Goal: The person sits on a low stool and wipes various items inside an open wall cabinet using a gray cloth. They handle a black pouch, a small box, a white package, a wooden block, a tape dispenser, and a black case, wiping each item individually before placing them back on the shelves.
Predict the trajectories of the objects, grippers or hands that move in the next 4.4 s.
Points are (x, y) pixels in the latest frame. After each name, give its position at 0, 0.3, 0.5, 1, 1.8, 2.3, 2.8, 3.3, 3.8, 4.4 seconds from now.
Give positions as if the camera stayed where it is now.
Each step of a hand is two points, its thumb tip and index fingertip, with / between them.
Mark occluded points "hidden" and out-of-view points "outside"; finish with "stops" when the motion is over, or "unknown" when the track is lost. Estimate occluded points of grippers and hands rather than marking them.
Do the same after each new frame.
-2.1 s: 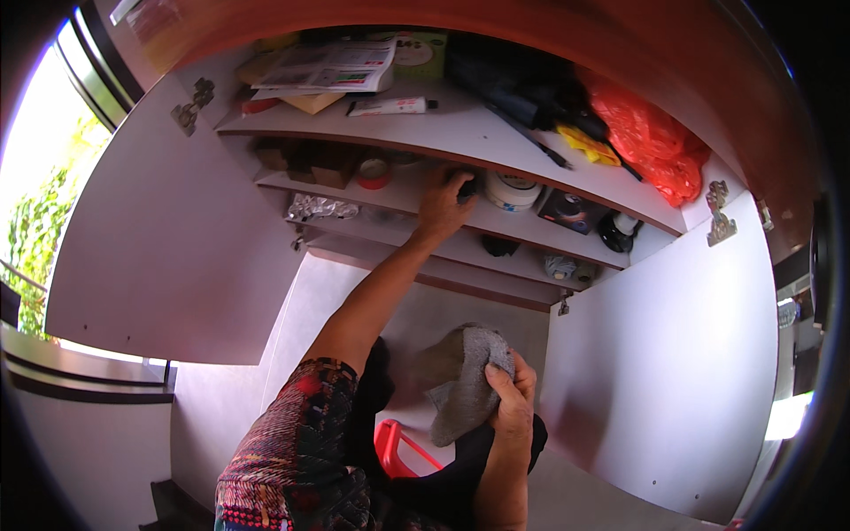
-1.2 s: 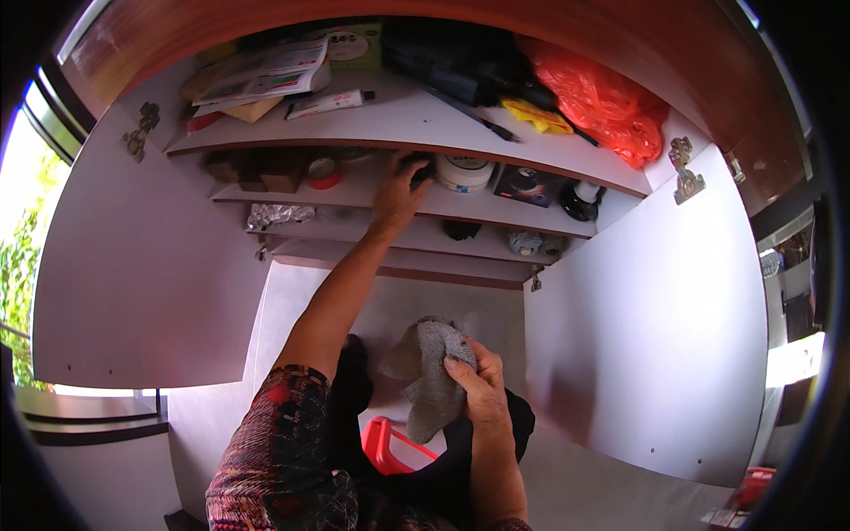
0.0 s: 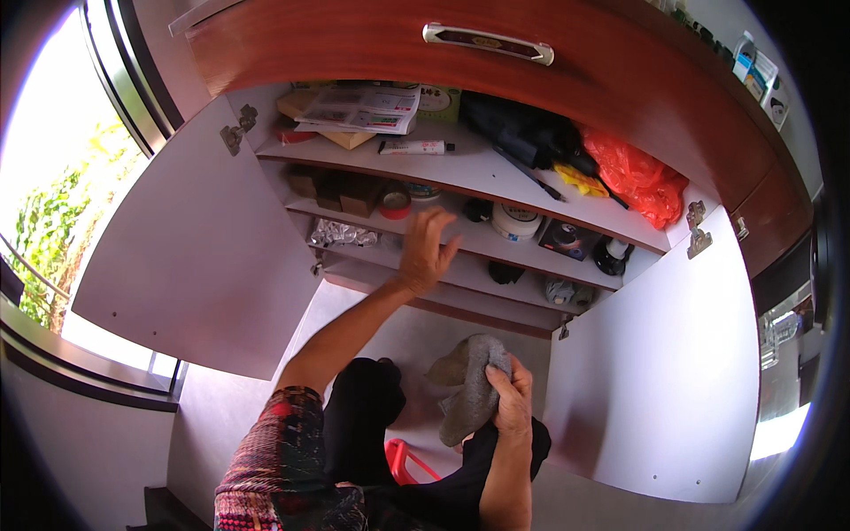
gray cloth: (467, 385) (457, 383) (462, 385) (508, 344) (448, 293) (456, 270) (502, 280) (521, 292) (471, 278) (474, 294)
white tube with black cap: (416, 147) (416, 147) (429, 153) (464, 292) (433, 278) (440, 264) (444, 285) (468, 277) (457, 255) (467, 269)
left hand: (456, 234)/(451, 209) (431, 164)/(437, 138) (435, 160)/(443, 144) (460, 267)/(475, 262) (430, 270)/(438, 260) (433, 263)/(439, 255) (456, 298)/(449, 276) (469, 287)/(469, 273) (452, 253)/(461, 252) (460, 268)/(462, 257)
right hand: (489, 368)/(485, 353) (476, 366)/(471, 352) (480, 368)/(475, 353) (535, 328)/(539, 307) (457, 282)/(466, 265) (470, 251)/(459, 248) (511, 264)/(506, 257) (547, 272)/(539, 264) (442, 317)/(455, 270) (472, 284)/(487, 261)

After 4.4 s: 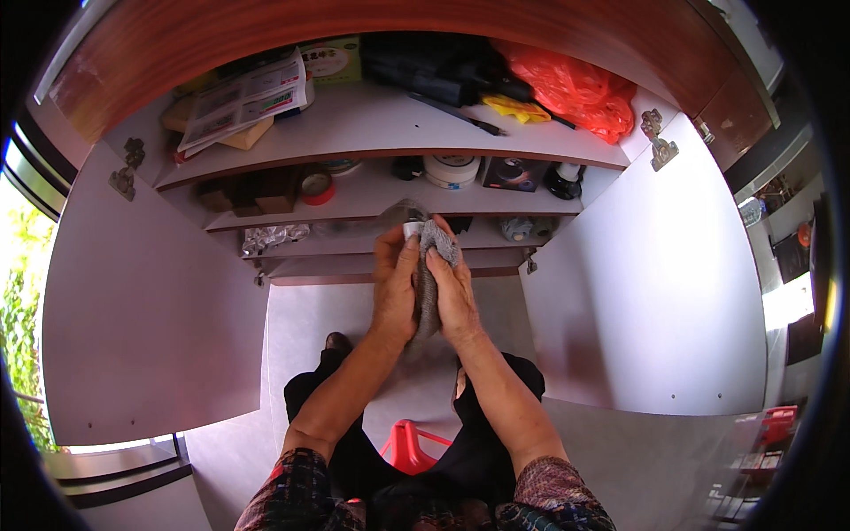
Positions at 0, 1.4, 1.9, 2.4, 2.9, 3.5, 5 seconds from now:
gray cloth: (429, 263) (441, 263) (477, 284) (479, 290) (477, 281) stops
white tube with black cap: (413, 238) (418, 248) (405, 260) (400, 257) (421, 273) (421, 273) (352, 189)
left hand: (405, 239)/(404, 225) (406, 246)/(427, 235) (384, 236)/(410, 218) (381, 231)/(407, 214) (412, 253)/(433, 233) (425, 256)/(418, 238) (344, 202)/(338, 206)
right hand: (424, 254)/(432, 222) (438, 292)/(440, 243) (488, 271)/(486, 237) (484, 273)/(484, 260) (497, 261)/(494, 244) (493, 259)/(493, 246) (495, 272)/(500, 266)

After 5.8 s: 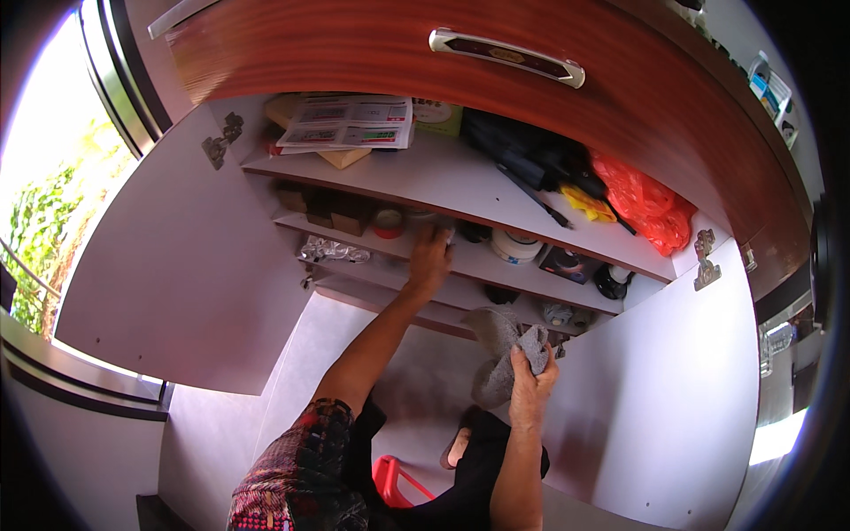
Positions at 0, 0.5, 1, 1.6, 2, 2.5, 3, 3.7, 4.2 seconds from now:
gray cloth: (506, 353) (500, 353) (495, 354) (576, 349) (551, 361) (576, 364) (473, 362) (503, 333) (453, 385)
stack of printed leaflets: (348, 123) (348, 123) (391, 186) (474, 322) (482, 339) (491, 345) (500, 341) (493, 371) (477, 329)
left hand: (451, 248)/(450, 231) (369, 151)/(385, 162) (379, 211)/(382, 195) (428, 340)/(448, 306) (436, 351)/(459, 322) (464, 344)/(473, 332) (456, 352)/(473, 343) (467, 362)/(481, 353) (442, 311)/(471, 322)
right hand: (518, 347)/(523, 342) (513, 346)/(515, 344) (508, 346)/(514, 341) (599, 354)/(601, 350) (555, 351)/(564, 336) (587, 357)/(604, 345) (466, 396)/(463, 349) (503, 358)/(509, 317) (454, 412)/(437, 380)

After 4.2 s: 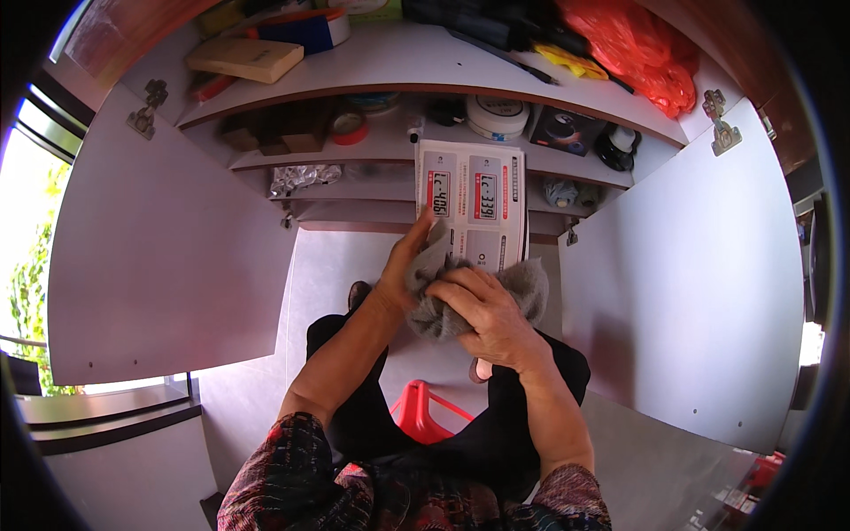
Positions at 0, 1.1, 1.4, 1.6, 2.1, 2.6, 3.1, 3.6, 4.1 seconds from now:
gray cloth: (458, 292) (449, 294) (577, 273) (558, 259) (513, 275) (402, 279) (391, 261) (416, 220) (359, 341)
stack of printed leaflets: (471, 219) (445, 209) (443, 199) (478, 222) (456, 237) (382, 242) (369, 244) (357, 245) (345, 246)
left hand: (427, 208)/(464, 215) (407, 196)/(437, 190) (401, 193)/(420, 181) (436, 210)/(451, 201) (423, 201)/(437, 200) (411, 215)/(475, 203) unknown
right hand: (466, 325)/(437, 290) (464, 331)/(443, 296) (574, 251)/(574, 245) (562, 239)/(563, 224) (493, 278)/(502, 252) (394, 308)/(377, 282) (397, 287)/(371, 257) (440, 260)/(433, 210) (390, 346)/(363, 320)

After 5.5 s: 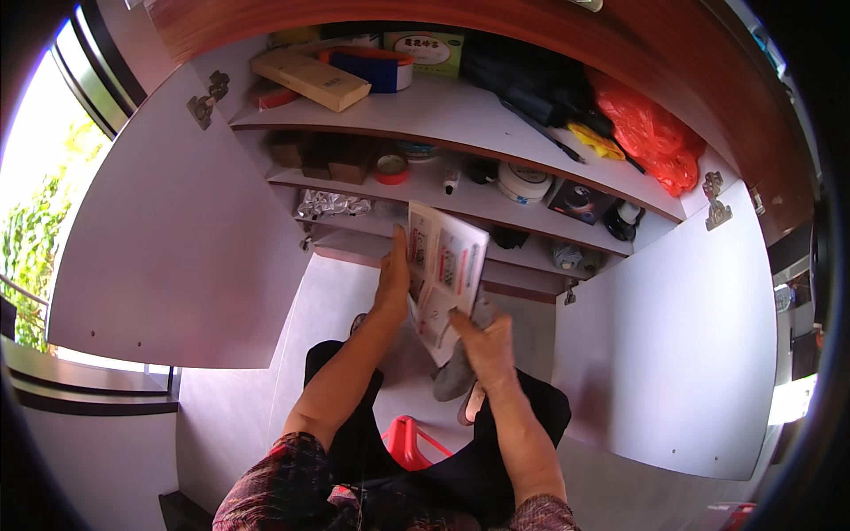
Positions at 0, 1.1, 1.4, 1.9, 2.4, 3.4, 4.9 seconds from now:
gray cloth: (461, 361) (495, 341) (499, 338) (504, 336) (487, 334) (508, 316) (478, 249)
stack of printed leaflets: (444, 279) (511, 199) (525, 190) stops
long tan cardboard box: (311, 78) (311, 78) (311, 78) (311, 78) (309, 76) (358, 244) (454, 325)
left hand: (403, 230)/(426, 246) (486, 200)/(488, 200) (508, 163)/(496, 159) (495, 184)/(478, 174) (333, 97)/(312, 89) (358, 288)/(357, 232) (419, 288)/(462, 286)
right hand: (454, 316)/(455, 308) (493, 321)/(490, 316) (500, 315)/(496, 314) (504, 316)/(501, 311) (486, 312)/(485, 306) (519, 294)/(519, 284) (447, 289)/(459, 254)

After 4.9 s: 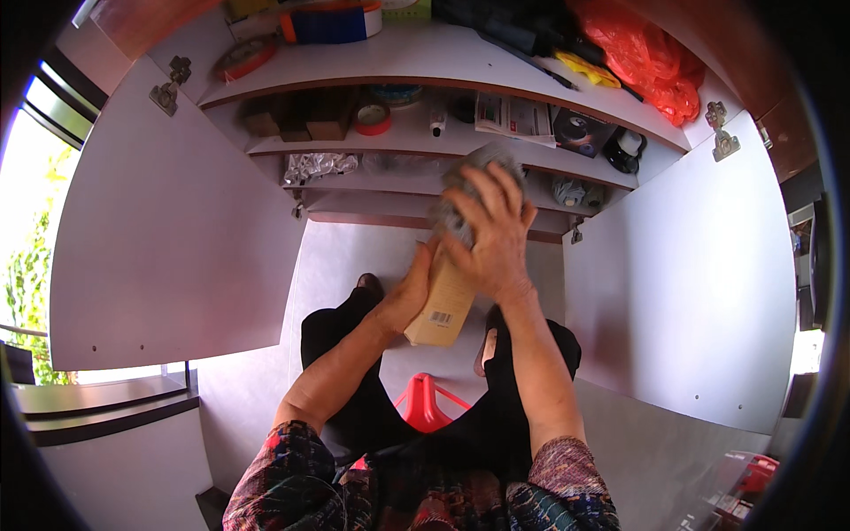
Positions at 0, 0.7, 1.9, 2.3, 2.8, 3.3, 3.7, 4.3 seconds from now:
gray cloth: (471, 189) (517, 230) (452, 233) (511, 224) (461, 245) (428, 290) (433, 288) (427, 293)
long tan cardboard box: (454, 272) (474, 281) (449, 262) (464, 280) (447, 274) (394, 237) (384, 244) (380, 245)
left hand: (413, 237)/(460, 231) (474, 306)/(474, 250) (412, 243)/(456, 243) (466, 275)/(471, 245) (435, 242)/(462, 243) (398, 231)/(419, 232) (381, 222)/(407, 227) (381, 228)/(404, 232)
right hand: (443, 235)/(452, 196) (525, 192)/(519, 195) (434, 290)/(432, 252) (514, 190)/(518, 186) (460, 257)/(456, 223) (419, 336)/(408, 325) (430, 335)/(431, 295) (433, 307)/(428, 284)

